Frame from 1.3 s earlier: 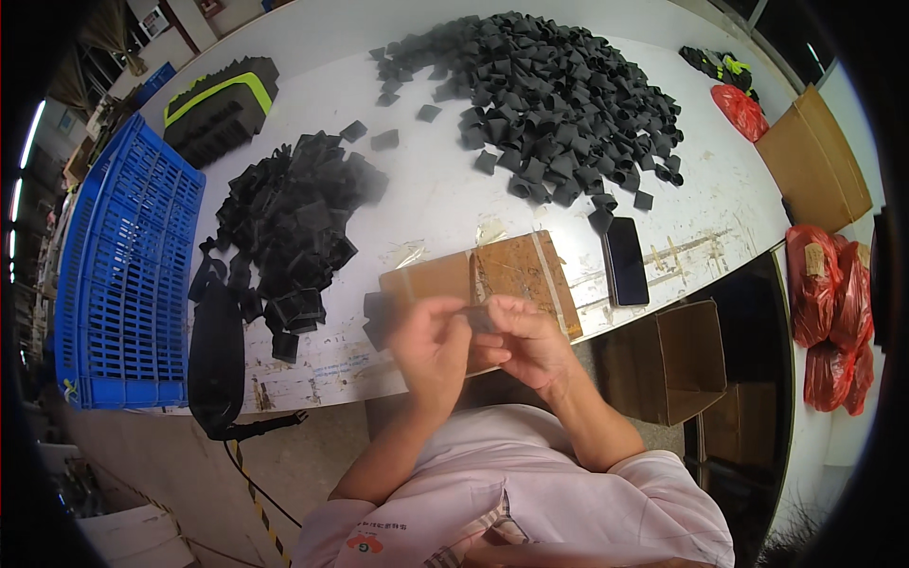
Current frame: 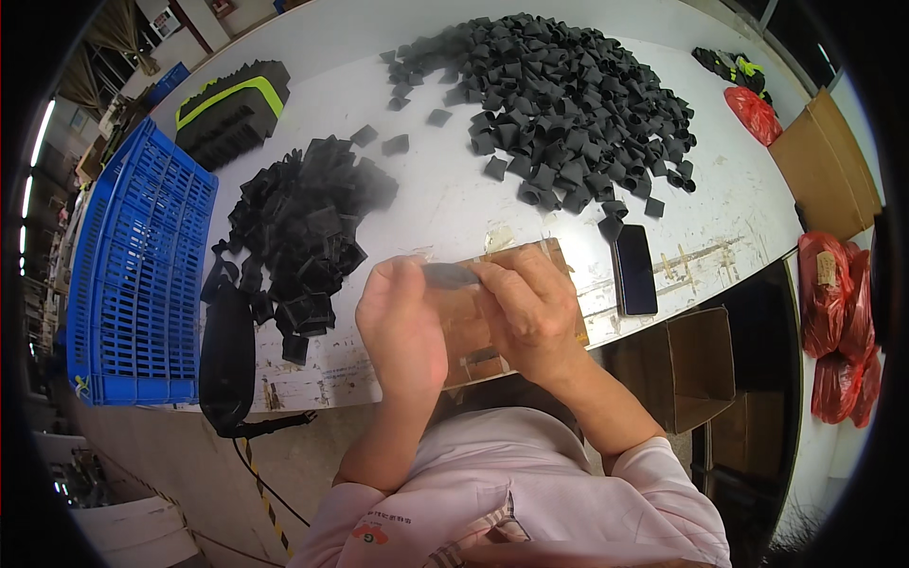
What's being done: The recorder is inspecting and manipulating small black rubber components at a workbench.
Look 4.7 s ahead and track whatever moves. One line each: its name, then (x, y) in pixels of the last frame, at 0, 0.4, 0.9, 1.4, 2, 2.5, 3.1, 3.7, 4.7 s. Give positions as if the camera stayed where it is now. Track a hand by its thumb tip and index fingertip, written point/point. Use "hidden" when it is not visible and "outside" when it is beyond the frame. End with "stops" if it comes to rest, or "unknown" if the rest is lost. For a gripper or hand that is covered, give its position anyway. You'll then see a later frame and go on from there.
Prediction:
small black rubber sleeve: (383, 339) (383, 339) (383, 339) (398, 335) (447, 347) (454, 332) (485, 328) (467, 286) (479, 280)
left hand: (405, 263)/(417, 263) (400, 273)/(412, 273) (468, 288)/(468, 290) (389, 330)/(384, 321) (417, 350)/(421, 330) (452, 349)/(451, 345) (476, 344)/(473, 320) (446, 286)/(454, 256) (456, 276)/(467, 264)
right hand: (472, 288)/(482, 269) (477, 288)/(494, 286) (490, 292)/(497, 286) (477, 334)/(478, 344) (455, 324)/(446, 317) (461, 350)/(470, 332) (500, 331)/(501, 327) (476, 256)/(483, 282) (474, 302)/(482, 273)

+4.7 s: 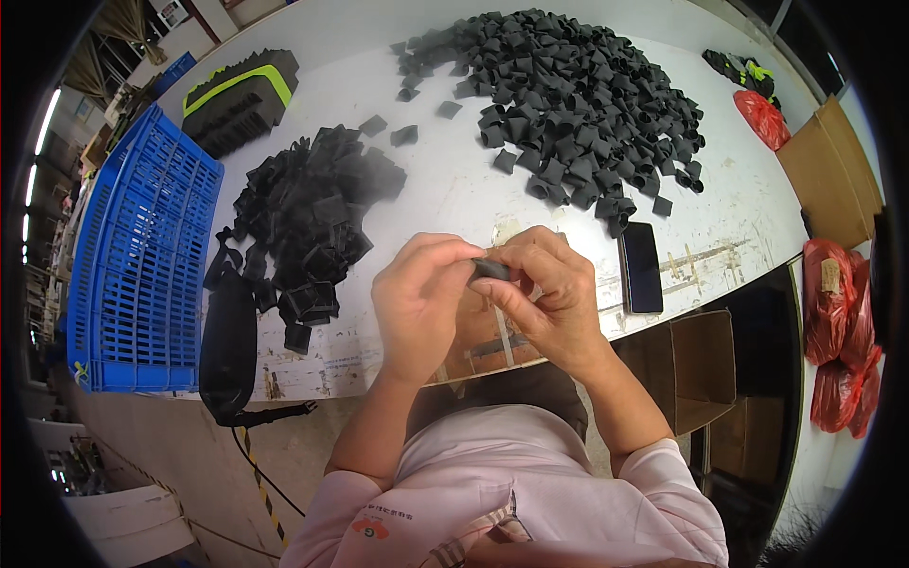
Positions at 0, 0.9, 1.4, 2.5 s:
small black rubber sleeve: (490, 270) (469, 264) (466, 268) hidden
left hand: (466, 266)/(477, 254) (453, 262)/(454, 253) (447, 272)/(448, 263) (445, 331)/(447, 327)
right hand: (483, 293)/(492, 264) (480, 277)/(495, 271) (482, 273)/(502, 277) (480, 313)/(473, 307)

